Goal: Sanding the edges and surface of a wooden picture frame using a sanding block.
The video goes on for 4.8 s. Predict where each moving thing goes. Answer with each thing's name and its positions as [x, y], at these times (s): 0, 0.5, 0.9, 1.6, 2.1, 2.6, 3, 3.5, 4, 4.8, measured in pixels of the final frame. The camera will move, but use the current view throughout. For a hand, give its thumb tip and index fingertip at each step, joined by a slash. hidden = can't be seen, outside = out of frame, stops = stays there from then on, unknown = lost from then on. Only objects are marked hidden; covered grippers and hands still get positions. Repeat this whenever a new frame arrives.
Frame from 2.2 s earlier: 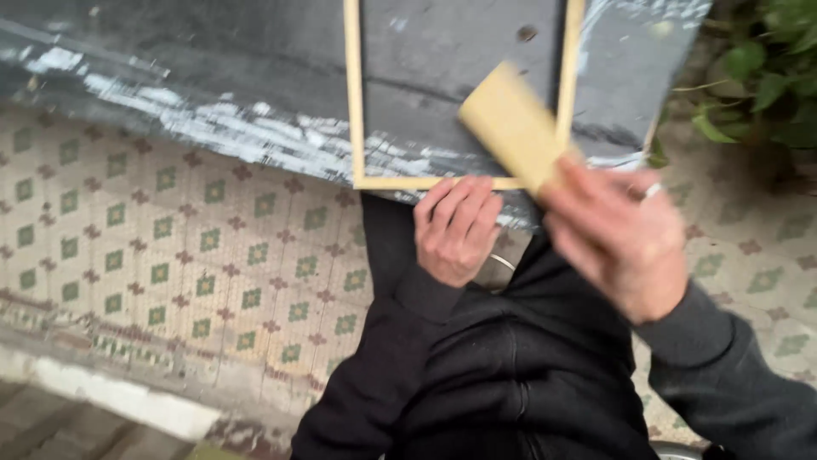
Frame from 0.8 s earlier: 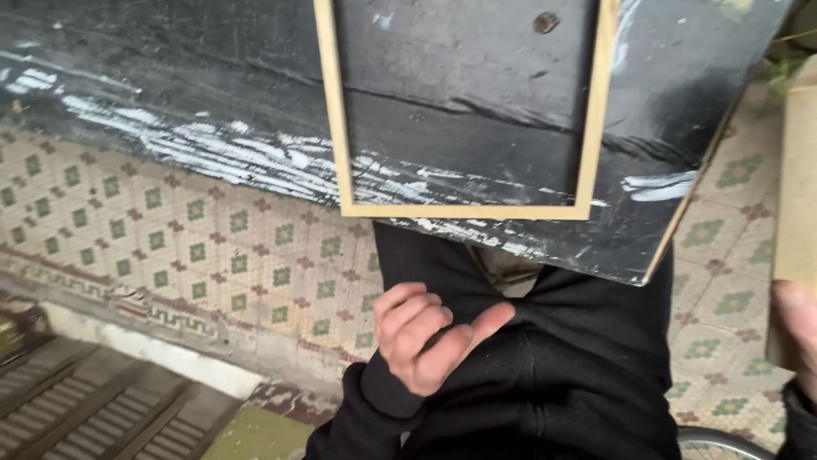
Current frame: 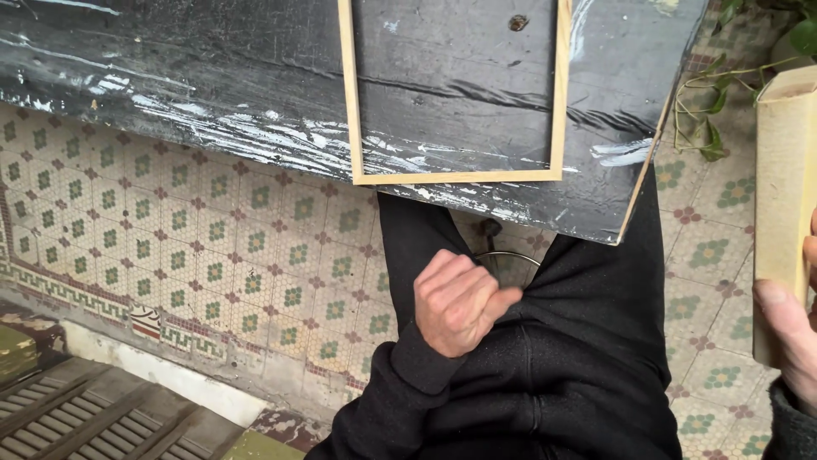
light wooden picture frame: [456, 66] [456, 66] [471, 51] [475, 86] [425, 78] [425, 90] stops
yellow sanding block: [786, 215] [797, 206] [789, 213] [816, 228] [599, 160] [564, 143] [571, 185] [562, 184] [550, 175] [551, 177]
left hand: [522, 286]/[487, 297] [548, 283]/[533, 287] [583, 234]/[557, 168] [484, 203]/[493, 161] [522, 202]/[520, 184] [523, 200]/[515, 196] [524, 201]/[517, 198] [518, 204]/[515, 200] stops
right hand: [770, 287]/[799, 243] [778, 277]/outside [773, 283]/[814, 230] [791, 292]/outside [607, 240]/[616, 196] [585, 226]/[582, 185] [588, 246]/[581, 209] [588, 249]/[581, 208] [583, 240]/[578, 207] [583, 240]/[580, 206]

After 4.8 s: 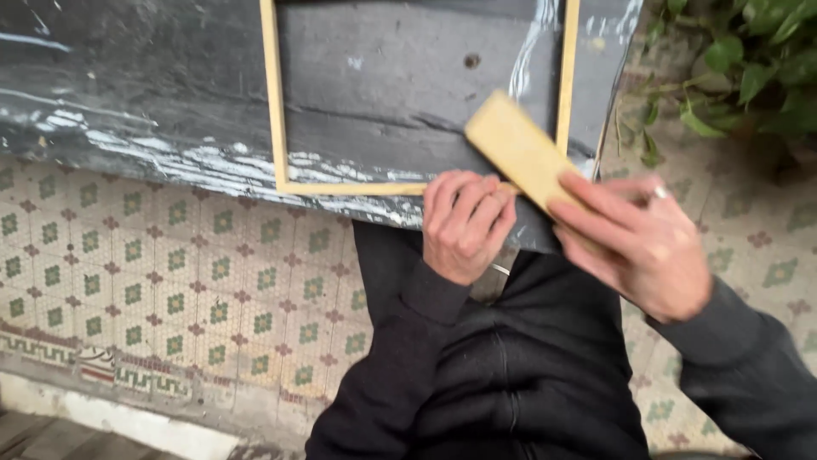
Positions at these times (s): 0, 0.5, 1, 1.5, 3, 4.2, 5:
yellow sanding block: [537, 171] [536, 160] [556, 142] [585, 139] [536, 149] [547, 158] [556, 149]
right hand: [572, 229]/[568, 196] [572, 226]/[567, 190] [582, 220]/[578, 185] [599, 218]/[596, 184] [572, 216]/[567, 179] [569, 219]/[561, 178] [577, 218]/[569, 180]

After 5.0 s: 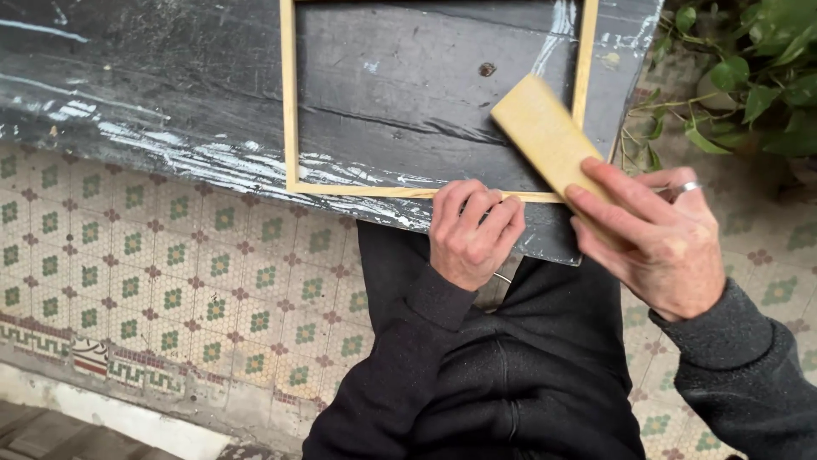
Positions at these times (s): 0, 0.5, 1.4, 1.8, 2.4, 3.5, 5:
light wooden picture frame: [435, 89] [433, 94] [428, 90] [435, 97] [436, 96] [421, 89] [417, 87]
yellow sanding block: [563, 160] [573, 156] [529, 159] [577, 189] [578, 189] [532, 176] [523, 171]
left hand: [515, 204]/[511, 201] [514, 204]/[511, 201] [514, 204]/[502, 208] [513, 202]/[500, 210] [512, 201]/[499, 209] stops
right hand: [581, 229]/[575, 190] [588, 225]/[583, 185] [570, 226]/[562, 194] [596, 249]/[591, 212] [596, 252]/[590, 211] [570, 236]/[562, 205] [559, 233]/[552, 197]

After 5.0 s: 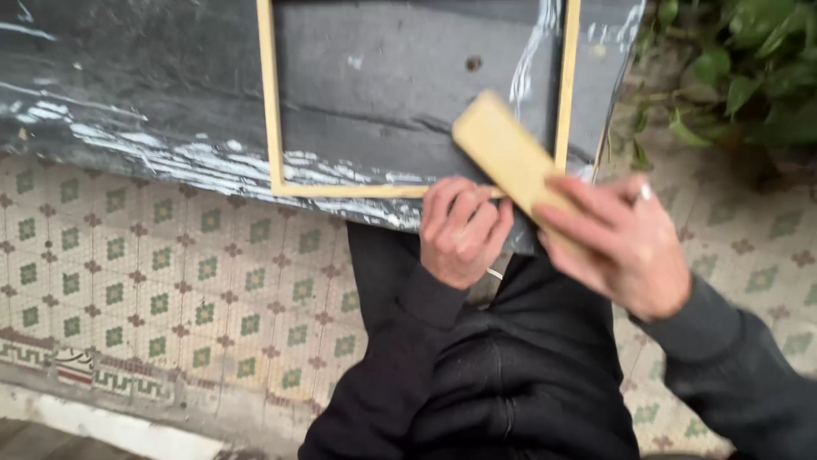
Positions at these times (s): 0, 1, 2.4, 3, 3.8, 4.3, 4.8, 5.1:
light wooden picture frame: [419, 87] [426, 90] [433, 87] [431, 83] [429, 87] [429, 62] stops
yellow sanding block: [526, 172] [551, 195] [566, 125] [563, 122] [564, 186] [638, 215] [699, 238] [731, 251]
left hand: [508, 198]/[498, 207] [508, 198]/[496, 208] [512, 199]/[503, 210] [513, 196]/[501, 207] [510, 198]/[498, 209] [513, 200]/[507, 196] [553, 207]/[556, 174] [585, 229]/[574, 170]
right hand: [562, 235]/[556, 199] [577, 248]/[571, 212] [578, 209]/[579, 172] [577, 202]/[578, 170] [587, 247]/[581, 213] unknown

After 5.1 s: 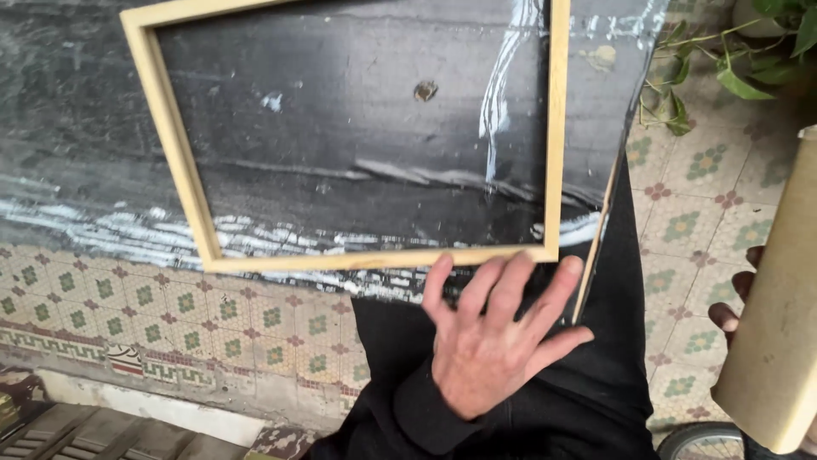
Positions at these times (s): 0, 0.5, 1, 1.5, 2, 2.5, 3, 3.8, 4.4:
light wooden picture frame: [370, 123] [373, 152] [369, 166] [378, 167] [388, 168] [377, 163] [382, 165] [390, 164] [379, 157]
yellow sanding block: [779, 300] [739, 346] [569, 266] [568, 228] [557, 240] [545, 258] [561, 244] [542, 226] [525, 228]
left hand: [585, 324]/[568, 263] [574, 322]/[552, 257] [534, 332]/[496, 284] [488, 307]/[497, 285] [485, 309]/[496, 287] [488, 306]/[497, 285] [487, 300]/[494, 282] stops
right hand: [795, 326]/[766, 275] [740, 416]/[759, 320] [603, 351]/[589, 309] [575, 305]/[560, 263] [569, 321]/[547, 286] [575, 322]/[551, 292] [580, 312]/[553, 281] [559, 317]/[543, 281] [557, 307]/[549, 269]

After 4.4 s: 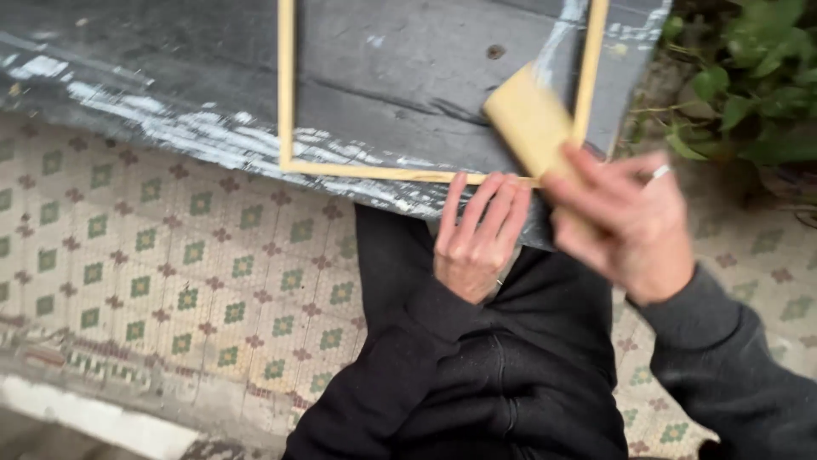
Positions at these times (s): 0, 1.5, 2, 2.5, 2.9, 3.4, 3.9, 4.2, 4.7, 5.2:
light wooden picture frame: [437, 66] [433, 72] [429, 72] [431, 70] [436, 75] [426, 69] [424, 69] [437, 34] [443, 17] [435, 46]
yellow sanding block: [549, 147] [592, 157] [566, 182] [554, 166] [593, 156] [563, 182] [547, 167] [778, 304] [723, 270] [733, 220]
left hand: [509, 215]/[520, 186] [507, 214]/[519, 186] [504, 214]/[518, 185] [508, 215]/[520, 188] [509, 210]/[519, 184] [507, 209]/[517, 189] [506, 208]/[513, 192] [529, 219]/[529, 162] [564, 209]/[552, 150] [560, 226]/[552, 166]
right hand: [569, 224]/[568, 180] [586, 230]/[588, 184] [578, 236]/[577, 189] [581, 231]/[580, 184] [581, 221]/[583, 178] [585, 227]/[583, 186] [590, 235]/[584, 188] [756, 268]/[769, 244] [769, 228]/[752, 207] [725, 230]/[765, 179]

